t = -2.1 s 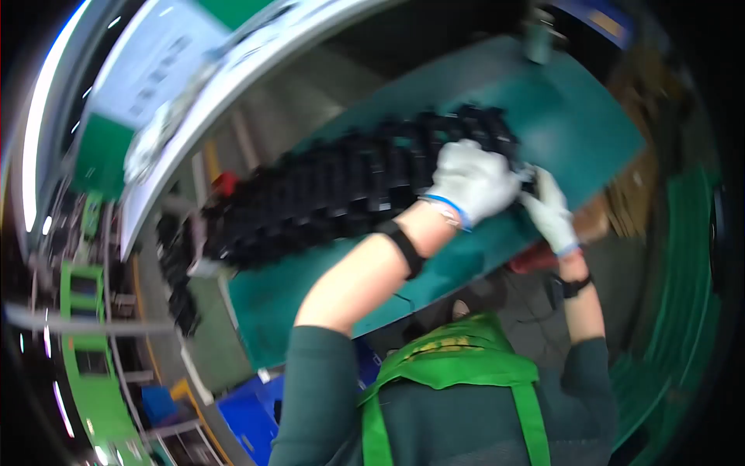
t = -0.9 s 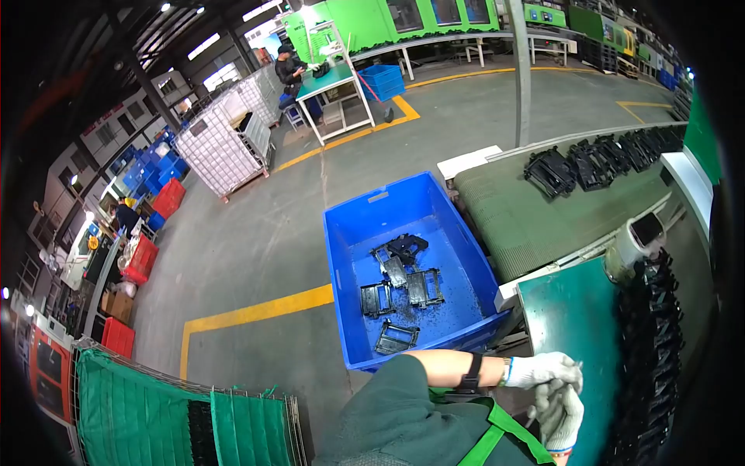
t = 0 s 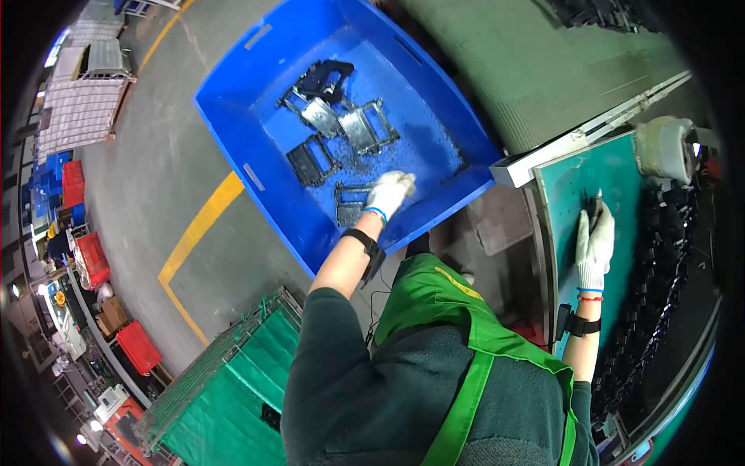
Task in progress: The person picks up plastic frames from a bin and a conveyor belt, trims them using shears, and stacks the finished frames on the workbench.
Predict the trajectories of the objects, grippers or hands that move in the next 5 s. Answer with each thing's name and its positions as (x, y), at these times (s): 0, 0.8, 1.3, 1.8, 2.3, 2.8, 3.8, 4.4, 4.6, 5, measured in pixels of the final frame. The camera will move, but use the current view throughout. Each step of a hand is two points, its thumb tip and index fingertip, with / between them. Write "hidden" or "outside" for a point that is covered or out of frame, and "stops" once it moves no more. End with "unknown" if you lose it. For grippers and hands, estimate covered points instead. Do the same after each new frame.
metal shears: (596, 210) (617, 241) (608, 248) (593, 228) (579, 210) (589, 258) (593, 327) (593, 345) (591, 357) (551, 358)
black plastic frame: (353, 203) (355, 213) (375, 153) (379, 153) (422, 156) (574, 286) (645, 273) (597, 231) (592, 220) (600, 216)
black plastic frame: (369, 127) (369, 127) (369, 127) (371, 128) (455, 154) (579, 296) (584, 307) (585, 320) stops
left hand: (410, 180)/(404, 187) (378, 222)/(366, 203) (392, 159)/(381, 147) (394, 162)/(386, 157) (412, 137)/(427, 154) (585, 249)/(576, 262) (659, 210)/(654, 237) (590, 200)/(592, 176) (577, 192)/(586, 168) (590, 187)/(592, 160)
right hand: (582, 212)/(598, 198) (607, 246)/(618, 233) (602, 254)/(615, 239) (589, 234)/(599, 218) (571, 215)/(585, 197) (573, 304)/(572, 271) (582, 329)/(585, 323) (585, 339)/(596, 335) (588, 354)/(599, 353) (546, 367)/(541, 352)

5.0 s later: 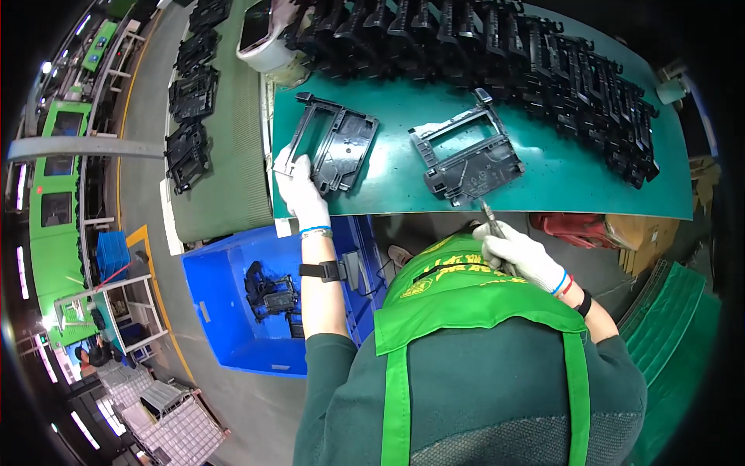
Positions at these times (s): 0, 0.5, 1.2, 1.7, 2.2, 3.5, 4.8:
metal shears: (492, 221) (499, 193) (490, 194) (510, 128) (519, 135) (551, 178) (447, 169)
black plastic frame: (468, 155) (468, 155) (463, 150) (459, 133) (469, 138) (480, 167) (457, 131)
left hand: (307, 158)/(291, 148) (396, 142)/(370, 106) (428, 139)/(420, 110) (431, 179)/(455, 152) (448, 192)/(474, 167) (490, 220)/(497, 209) (309, 146)/(311, 115)
right hand: (494, 235)/(483, 230) (503, 214)/(514, 195) (499, 216)/(506, 202) (512, 154)/(525, 133) (510, 158)/(520, 151) (525, 205)/(528, 192) (459, 181)/(453, 156)

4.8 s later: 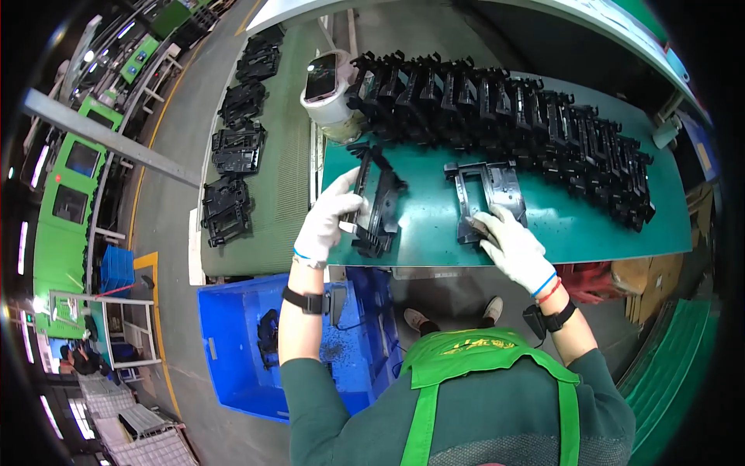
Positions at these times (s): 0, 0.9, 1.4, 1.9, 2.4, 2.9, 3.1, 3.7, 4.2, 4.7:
metal shears: (478, 227) (488, 179) (480, 227) (478, 215) (480, 214) (477, 210) (482, 210) (467, 224) hidden hidden
black plastic frame: (375, 200) (425, 222) (410, 198) (390, 215) (394, 209) (417, 203) (414, 203) (380, 219) (657, 250) (659, 193)
black plastic frame: (487, 198) (487, 198) (487, 198) (487, 198) (487, 198) (487, 198) (487, 198) (490, 193) (639, 275) (658, 237)
left hand: (360, 199)/(360, 172) (439, 249)/(420, 207) (416, 228)/(410, 196) (343, 242)/(357, 234) (349, 238)/(366, 230) (363, 228)/(383, 220) (364, 229)/(384, 222) (381, 232)/(359, 207) (617, 279)/(632, 224) (657, 197)/(658, 199)
right hand: (488, 238)/(484, 216) (483, 210)/(484, 199) (470, 242)/(464, 242) (472, 235)/(478, 210) (476, 230)/(481, 211) (476, 224)/(482, 206) (478, 223)/(482, 208) (481, 239)/(478, 226) (635, 317)/(640, 307) (653, 258)/(660, 251)

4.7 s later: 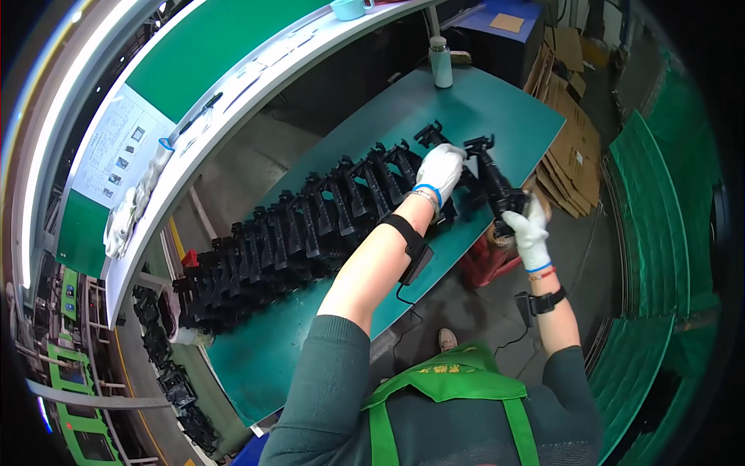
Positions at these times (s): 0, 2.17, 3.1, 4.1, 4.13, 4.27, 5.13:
metal shears: hidden (314, 373) (330, 386) (343, 330) (343, 330) (343, 331) (298, 319)
black plastic frame: (198, 429) (198, 438) (226, 373) (317, 346) (316, 347) (315, 347) (286, 338)
black plastic frame: hidden (204, 416) (258, 375) (242, 383) stops
left hand: (456, 158)/(464, 154) (201, 434)/(198, 431) (231, 394)/(233, 383) (304, 366)/(306, 355) (304, 366)/(306, 355) (304, 365)/(305, 355) (300, 355)/(298, 348)
right hand: (509, 210)/(513, 192) (313, 389)/(314, 380) (334, 398)/(337, 398) (355, 325)/(345, 315) (354, 324)/(345, 314) (360, 329)/(355, 319) (316, 331)/(308, 310)

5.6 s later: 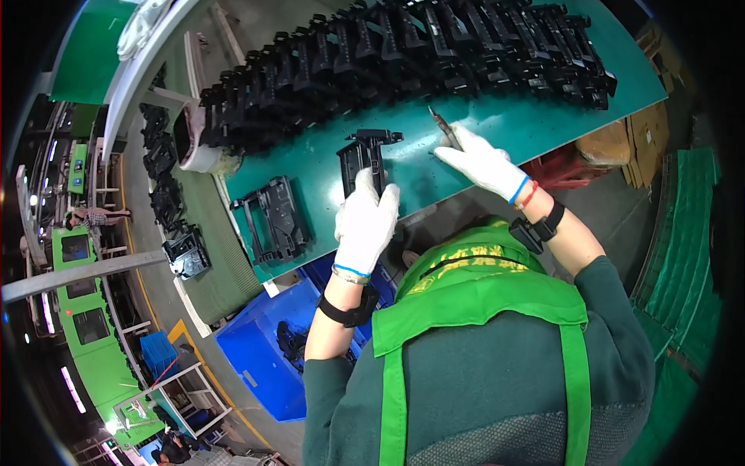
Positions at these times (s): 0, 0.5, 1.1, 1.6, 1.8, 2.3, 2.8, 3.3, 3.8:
metal shears: (445, 128) (433, 163) (454, 137) (409, 186) (374, 198) (358, 218) (283, 222) (343, 220) (384, 226)
black plastic frame: (363, 167) (375, 180) (383, 176) (369, 175) (364, 171) (336, 187) (287, 184) stops
black plastic frame: (271, 220) (271, 220) (271, 220) (271, 220) (271, 220) (278, 224) (253, 212) (245, 219) (245, 219)
black plastic frame: (186, 253) (186, 253) (186, 253) (186, 253) (186, 253) (186, 253) (186, 253) (187, 266) (179, 278)
left hand: (390, 190)/(373, 176) (424, 187)/(399, 153) (426, 184)/(403, 154) (346, 178)/(345, 159) (344, 182)/(333, 169) (263, 238)/(245, 227) (245, 224)/(236, 213) (214, 254)/(206, 254) (194, 257)/(187, 256)
right hand: (437, 157)/(444, 143) (427, 177)/(429, 185) (437, 173)/(439, 160) (407, 208)/(391, 175) (390, 210)/(367, 187) (373, 220)/(351, 215) (299, 225)/(284, 216) (351, 230)/(326, 212) (387, 234)/(368, 216)

